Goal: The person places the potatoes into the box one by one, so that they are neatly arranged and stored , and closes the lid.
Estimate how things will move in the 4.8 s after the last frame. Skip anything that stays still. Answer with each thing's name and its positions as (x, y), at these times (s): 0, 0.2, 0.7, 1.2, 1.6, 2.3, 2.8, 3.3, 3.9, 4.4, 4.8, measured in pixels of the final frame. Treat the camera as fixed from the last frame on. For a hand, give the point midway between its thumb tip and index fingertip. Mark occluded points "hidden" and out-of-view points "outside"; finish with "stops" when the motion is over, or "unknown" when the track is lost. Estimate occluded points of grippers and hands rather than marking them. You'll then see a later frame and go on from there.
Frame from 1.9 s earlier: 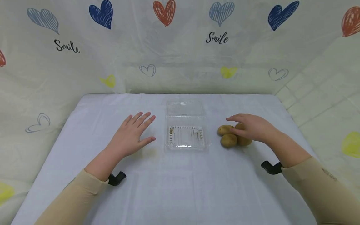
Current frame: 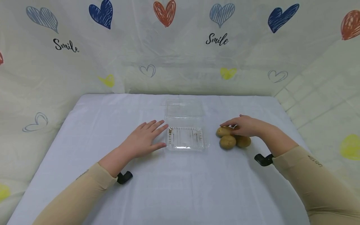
oblong potato: (224, 132) (224, 132) (224, 132) (224, 131) (224, 131) (223, 131) (223, 128) (220, 122) (206, 121) (196, 126) (187, 133)
right hand: (231, 130) (231, 131) (229, 131) (229, 130) (228, 131) (227, 131) (227, 128) (224, 122) (211, 120) (200, 126) (190, 132)

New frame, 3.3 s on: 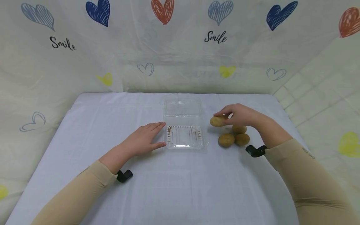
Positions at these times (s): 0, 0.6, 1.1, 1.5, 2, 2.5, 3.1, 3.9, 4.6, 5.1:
oblong potato: (219, 121) (204, 120) (195, 125) (186, 132) (180, 138) (178, 140) stops
right hand: (223, 120) (209, 119) (199, 124) (189, 131) (183, 137) (181, 140) (179, 142) (180, 138) (191, 131) (209, 130)

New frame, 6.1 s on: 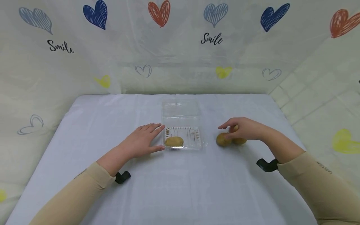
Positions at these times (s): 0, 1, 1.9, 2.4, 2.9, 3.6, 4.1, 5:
darker round potato: (224, 139) (224, 140) (221, 136) (215, 128) (205, 127) (194, 133) (192, 139) (192, 140)
right hand: (227, 134) (226, 140) (223, 136) (218, 129) (207, 128) (196, 135) (194, 140) (194, 140)

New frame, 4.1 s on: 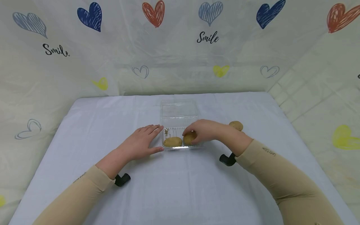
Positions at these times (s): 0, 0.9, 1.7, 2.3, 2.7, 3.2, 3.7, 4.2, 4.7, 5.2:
right hand: (192, 140) (192, 140) (190, 138) (191, 132) (199, 129) (214, 125) (231, 123) (237, 125) stops

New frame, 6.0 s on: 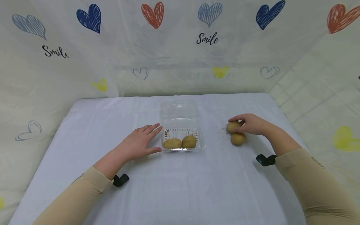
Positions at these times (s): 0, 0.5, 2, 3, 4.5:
round potato: (234, 127) (232, 124) (193, 124) (179, 131) (175, 133)
right hand: (236, 126) (233, 123) (193, 125) (179, 132) (180, 131)

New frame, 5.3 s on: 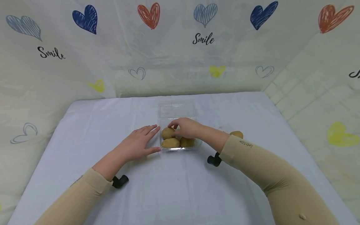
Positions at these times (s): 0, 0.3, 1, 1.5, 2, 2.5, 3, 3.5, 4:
right hand: (174, 131) (175, 131) (180, 127) (192, 125) (211, 126) (231, 128) (238, 134) (238, 137) (238, 137)

